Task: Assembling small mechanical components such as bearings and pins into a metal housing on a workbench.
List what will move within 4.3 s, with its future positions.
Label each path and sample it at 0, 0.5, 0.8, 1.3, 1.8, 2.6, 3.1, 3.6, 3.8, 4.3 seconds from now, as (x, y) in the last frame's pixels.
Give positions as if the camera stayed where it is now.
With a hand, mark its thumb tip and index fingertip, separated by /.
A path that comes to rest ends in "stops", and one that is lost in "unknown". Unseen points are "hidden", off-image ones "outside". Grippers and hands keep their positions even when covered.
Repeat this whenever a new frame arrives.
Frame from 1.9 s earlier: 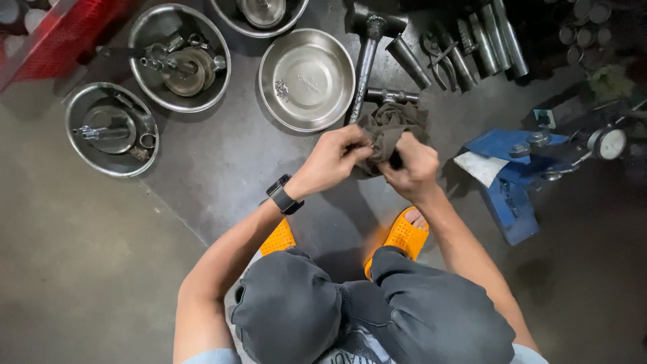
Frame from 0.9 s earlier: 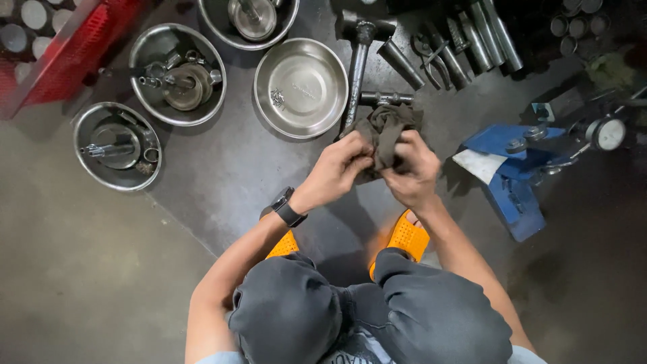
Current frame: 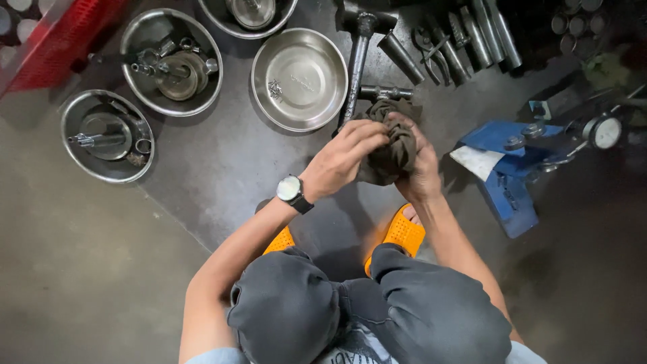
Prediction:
dark olive cloth rag: (390, 145) (381, 140) (376, 138) (386, 136) (396, 110) (378, 156) (376, 138) (374, 125) (391, 135) (374, 144)
small needle bearing cage: (371, 132) (379, 134) (371, 134) (375, 138) (373, 133) (370, 125) (372, 126) (367, 132) (365, 135) (326, 135)
left hand: (369, 143)/(389, 132) (371, 142)/(370, 125) (367, 139)/(370, 125) (371, 146)/(374, 124) (382, 140)/(384, 102) (363, 128)/(359, 129) (373, 131)/(372, 129) (373, 141)/(374, 142) (361, 136)/(363, 138) (332, 137)/(341, 136)
right hand: (394, 143)/(395, 112) (377, 147)/(391, 122) (378, 150)/(382, 126) (384, 120)/(380, 122) (417, 98)/(404, 102) (390, 114)/(395, 137) (377, 121)/(368, 125) (391, 121)/(378, 127) (405, 116)/(403, 114) (389, 171)/(392, 145)

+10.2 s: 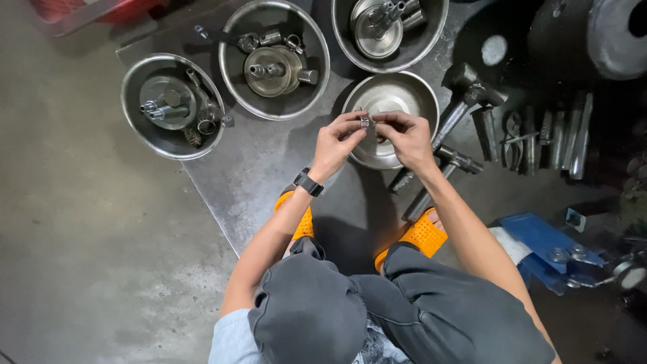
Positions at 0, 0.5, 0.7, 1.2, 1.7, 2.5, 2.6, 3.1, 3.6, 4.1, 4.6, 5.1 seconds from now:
small needle bearing cage: (364, 121) (368, 125) (351, 116) (349, 121) (367, 127) (375, 121) (380, 119) (375, 122) (374, 117) (371, 128) stops
metal pliers: (513, 140) (513, 140) (513, 140) (513, 140) (513, 140) (513, 140) (523, 136) (570, 134) (613, 167) (390, 144) (396, 141) (391, 141)
left hand: (365, 131)/(366, 124) (367, 135)/(369, 127) (353, 127)/(354, 120) (353, 130)/(351, 121) (369, 136)/(370, 126) (376, 132)/(377, 132) (381, 132)/(382, 132) (375, 128)/(377, 129) (372, 122)/(377, 122) (369, 124)/(374, 129) (375, 122)/(380, 127) (371, 122)/(375, 128)
right hand: (376, 126)/(374, 117) (364, 130)/(373, 118) (368, 122)/(375, 113) (367, 124)/(368, 118) (372, 128)/(374, 120) (505, 131)/(518, 122) (527, 142)/(531, 144) (576, 145)/(595, 145) (583, 180)/(566, 190) (387, 150)/(397, 153) (387, 149)/(403, 158) (385, 148)/(396, 151)

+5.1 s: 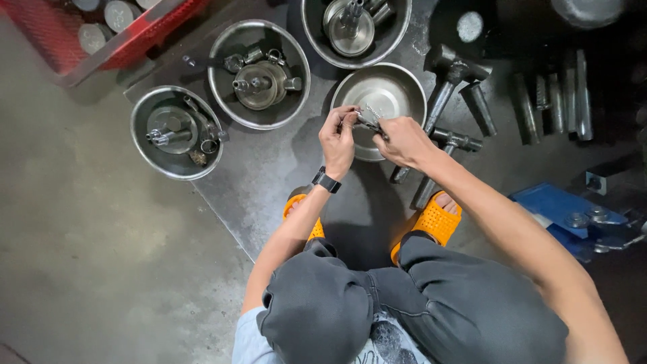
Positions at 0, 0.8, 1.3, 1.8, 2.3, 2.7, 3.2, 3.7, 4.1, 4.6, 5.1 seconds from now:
small needle bearing cage: (357, 115) (354, 115) (371, 107) (335, 116) (338, 111) (343, 113) (345, 113) (342, 110) (332, 109) (347, 112) (327, 107)
metal pliers: (377, 127) (375, 129) (475, 88) (501, 107) stops
left hand: (353, 112)/(358, 118) (352, 108)/(354, 124) (375, 110)/(371, 115) (334, 124)/(333, 121) (339, 119)/(338, 114) (344, 123)/(344, 114) (345, 121)/(347, 111) (344, 121)/(345, 111) (335, 117)/(334, 108) (348, 122)/(349, 114) (332, 115)/(332, 107)
right hand: (376, 136)/(388, 138) (378, 138)/(385, 135) (463, 108)/(473, 97) (356, 137)/(354, 123) (362, 122)/(363, 122) (354, 113)/(353, 116) (352, 114)/(354, 116) (356, 112)/(358, 113) (356, 133)/(358, 124) (350, 120)/(355, 110) (366, 116)/(369, 108)

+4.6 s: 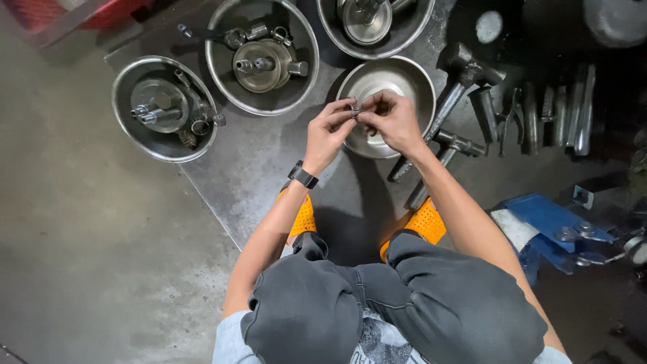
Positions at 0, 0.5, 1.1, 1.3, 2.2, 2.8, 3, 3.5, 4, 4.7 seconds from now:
small needle bearing cage: (355, 108) (334, 101) (348, 107) (353, 107) (349, 109) (345, 106) (345, 109) (357, 115) (376, 115) (365, 112)
metal pliers: (513, 118) (513, 118) (513, 118) (513, 118) (513, 118) (513, 118) (513, 118) (513, 118) (520, 105) (641, 188)
left hand: (355, 120)/(357, 111) (339, 110)/(339, 102) (351, 116)/(350, 109) (354, 119)/(355, 110) (354, 119)/(352, 110) (350, 114)/(350, 110) (348, 115)/(347, 109) (360, 124)/(360, 114) (376, 126)/(377, 132) (363, 117)/(368, 120)
right hand: (357, 117)/(363, 107) (372, 112)/(375, 104) (366, 110)/(366, 105) (355, 113)/(361, 104) (362, 110)/(361, 103) (362, 130)/(372, 125) (362, 138)/(368, 132) (361, 117)/(365, 108) (498, 106)/(510, 95) outside

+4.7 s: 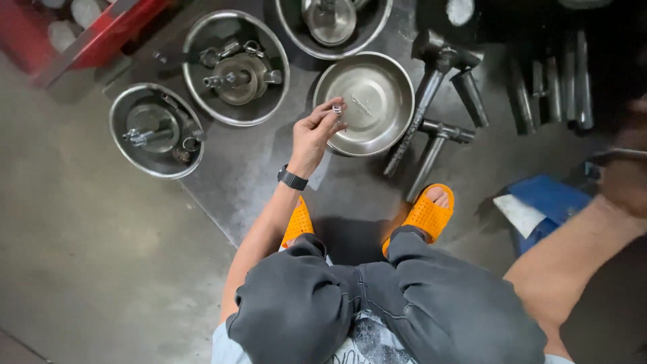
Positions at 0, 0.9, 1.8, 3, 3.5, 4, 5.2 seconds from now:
small needle bearing cage: (337, 109) (329, 107) (337, 113) (335, 110) (302, 117) (332, 108) (335, 105)
metal pliers: (622, 154) (446, 102) (362, 124) (364, 121) (334, 124) (361, 94) (356, 119)
left hand: (335, 114)/(341, 116) (327, 109)/(333, 108) (335, 112)/(340, 113) (329, 108)/(337, 110) (295, 115)/(304, 118) (327, 108)/(334, 110) (332, 103)/(338, 105)
right hand: outside/(644, 90) (455, 106)/(436, 93) (359, 137)/(371, 139) (360, 134)/(372, 137) (340, 134)/(345, 124) (345, 117)/(350, 113) (357, 132)/(368, 136)

